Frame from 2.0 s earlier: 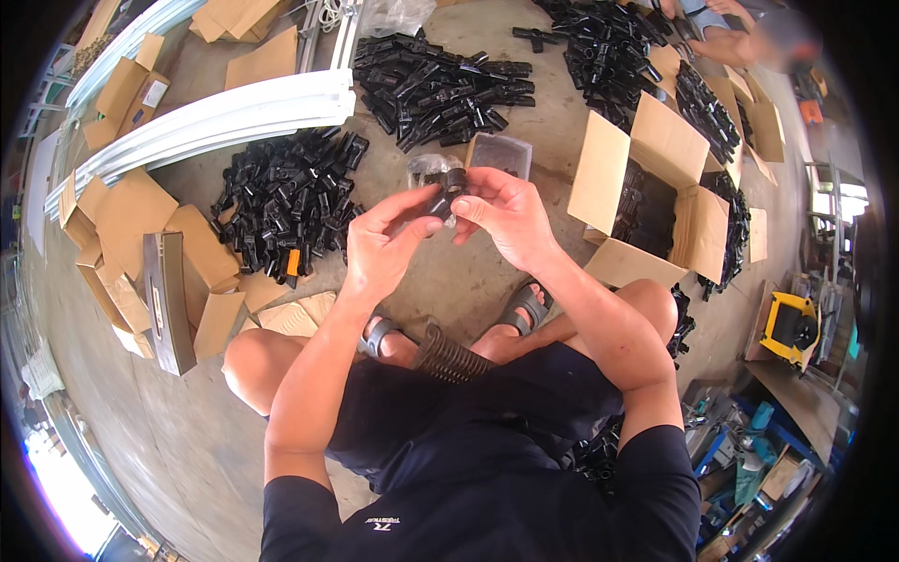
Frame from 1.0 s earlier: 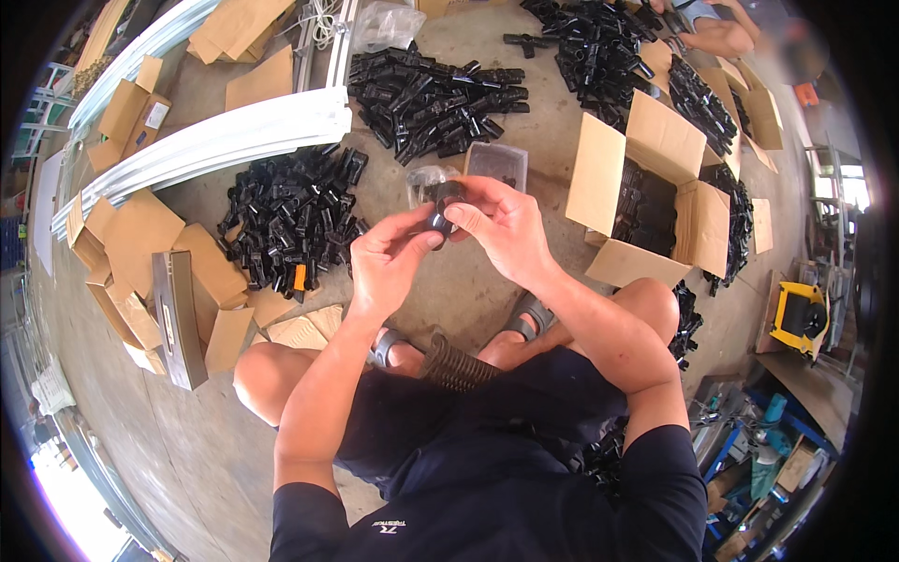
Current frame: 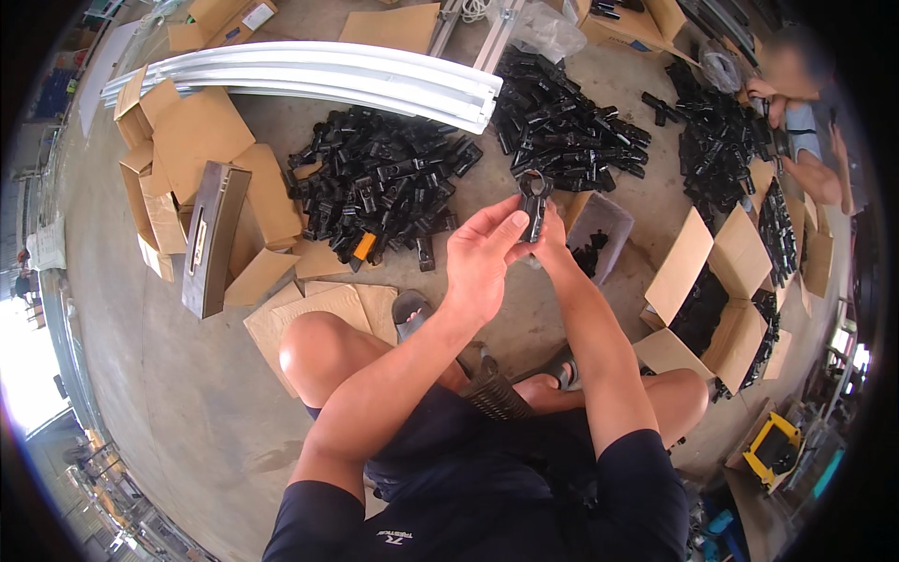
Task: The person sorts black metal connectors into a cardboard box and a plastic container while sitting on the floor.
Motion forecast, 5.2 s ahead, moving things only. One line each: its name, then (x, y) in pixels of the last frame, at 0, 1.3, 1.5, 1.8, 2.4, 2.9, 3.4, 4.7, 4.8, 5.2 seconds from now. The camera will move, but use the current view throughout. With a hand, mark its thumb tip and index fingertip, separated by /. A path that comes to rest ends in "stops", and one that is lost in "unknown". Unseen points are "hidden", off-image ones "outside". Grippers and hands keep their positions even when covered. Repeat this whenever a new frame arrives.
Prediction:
black metal T-connector: (532, 204) (585, 244) (584, 245) (587, 247) (586, 246) (595, 252) (595, 257) hidden hidden hidden
left hand: (519, 215)/(525, 201) (567, 250)/(576, 234) (569, 250)/(577, 235) (571, 256)/(577, 240) (570, 253)/(576, 237) (577, 264)/(583, 244) (581, 267)/(586, 246) (494, 218)/(489, 208) (452, 206)/(437, 193) (513, 234)/(502, 209)
right hand: (528, 219)/(532, 211) (605, 259)/(607, 250) (603, 257)/(607, 250) (599, 248)/(612, 260) (600, 258)/(614, 258) (599, 260)/(611, 257) (599, 261)/(614, 267) (569, 266)/(591, 285) (588, 281)/(611, 296) (748, 267)/(743, 283)

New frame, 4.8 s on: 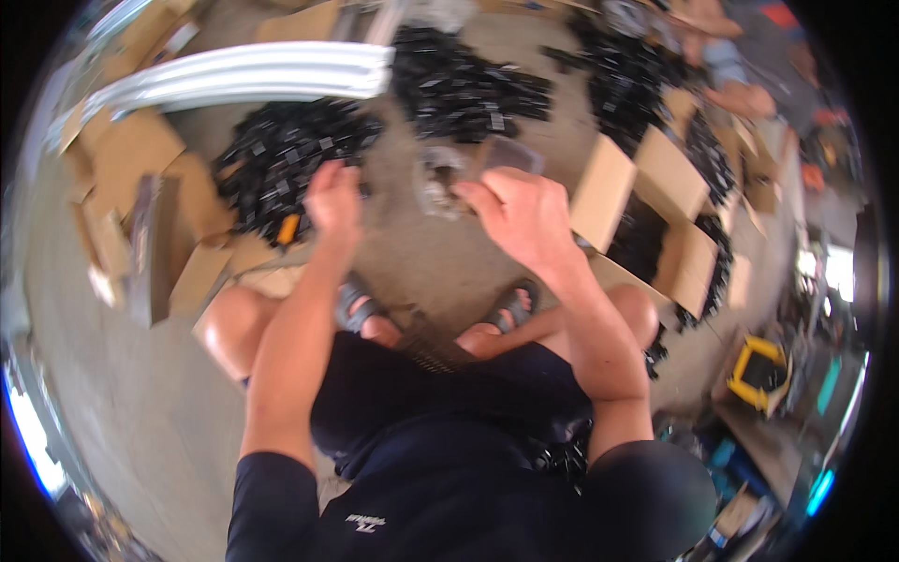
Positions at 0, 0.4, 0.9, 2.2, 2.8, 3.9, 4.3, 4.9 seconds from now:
black metal T-connector: hidden hidden hidden (482, 198) (492, 183) (508, 187) stops
left hand: (351, 171)/(337, 163) (406, 179)/(395, 162) (467, 215)/(461, 202) (471, 194)/(488, 188) (481, 200)/(493, 180) (488, 211)/(495, 182) (485, 211)/(489, 174) (499, 214)/(502, 168)
right hand: (466, 187)/(500, 201) (667, 170)/(667, 190) (596, 233)/(599, 244) (492, 185)/(495, 178) (502, 183)/(510, 173) (508, 191)/(514, 168) (517, 186)/(521, 165) (530, 179)/(524, 163)

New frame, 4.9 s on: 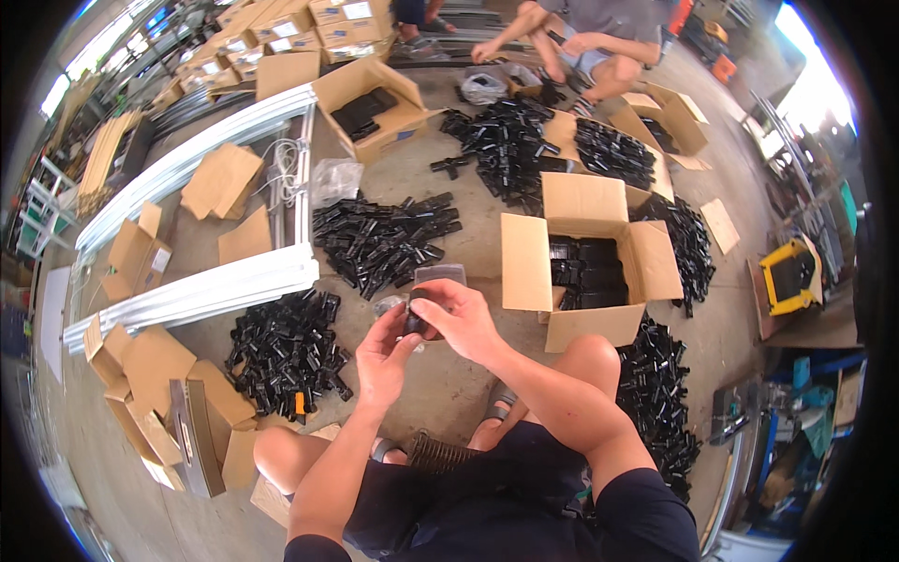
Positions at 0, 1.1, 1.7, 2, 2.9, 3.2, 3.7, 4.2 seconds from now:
right hand: (418, 304)/(414, 293) (427, 292)/(421, 286) stops

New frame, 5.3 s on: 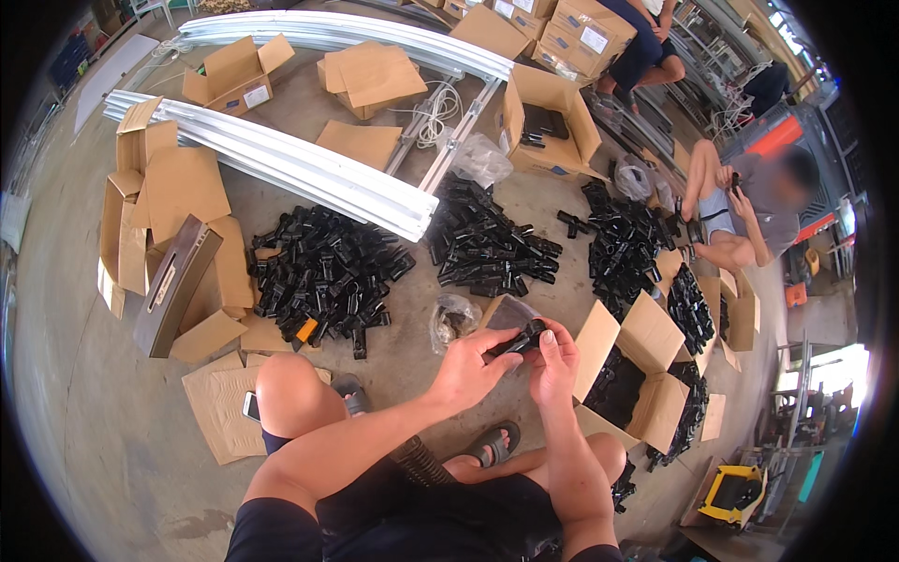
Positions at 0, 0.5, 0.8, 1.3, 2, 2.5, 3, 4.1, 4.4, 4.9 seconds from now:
black metal T-connector: (521, 339) (520, 337) (506, 305) (484, 300) (465, 314) (473, 352) (464, 377) (422, 339) (429, 331) (424, 327)
left hand: (515, 358)/(516, 332) (513, 354)/(518, 326) (493, 327)/(481, 271) (466, 320)/(462, 261) (450, 333)/(458, 283) (453, 364)/(477, 324) (443, 380)/(471, 344) (407, 356)/(408, 345) (422, 345)/(424, 333) (419, 341)/(422, 330)
right hand: (546, 333)/(539, 321) (549, 331)/(540, 317) (567, 315)/(551, 306) (489, 342)/(492, 339) (517, 307)/(517, 302) (491, 362)/(487, 351) (479, 380)/(474, 360) (459, 318)/(462, 317) (457, 315)/(461, 309) (445, 320)/(450, 320)

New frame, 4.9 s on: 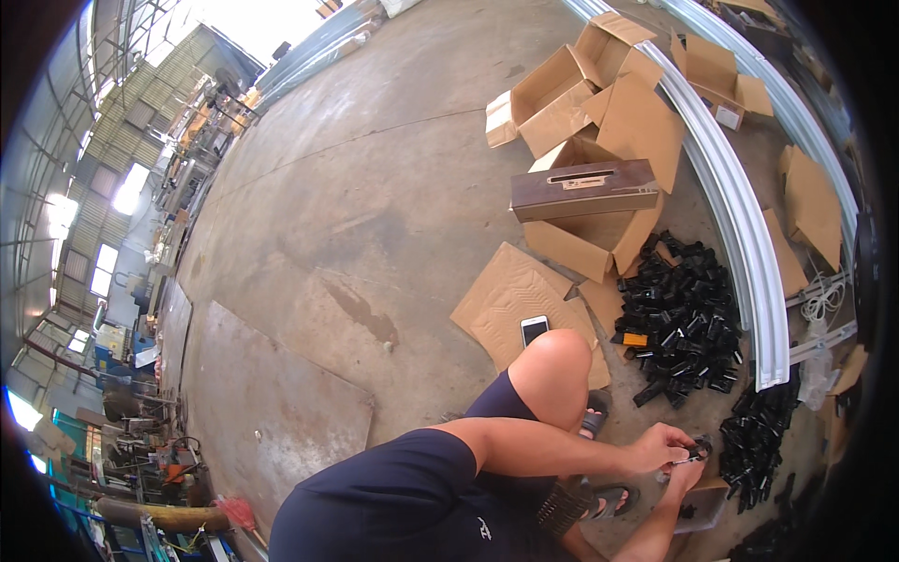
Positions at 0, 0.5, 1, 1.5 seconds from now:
right hand: (689, 448)/(688, 451) (708, 461)/(711, 461) (707, 481)/(717, 473) (697, 475)/(705, 470)

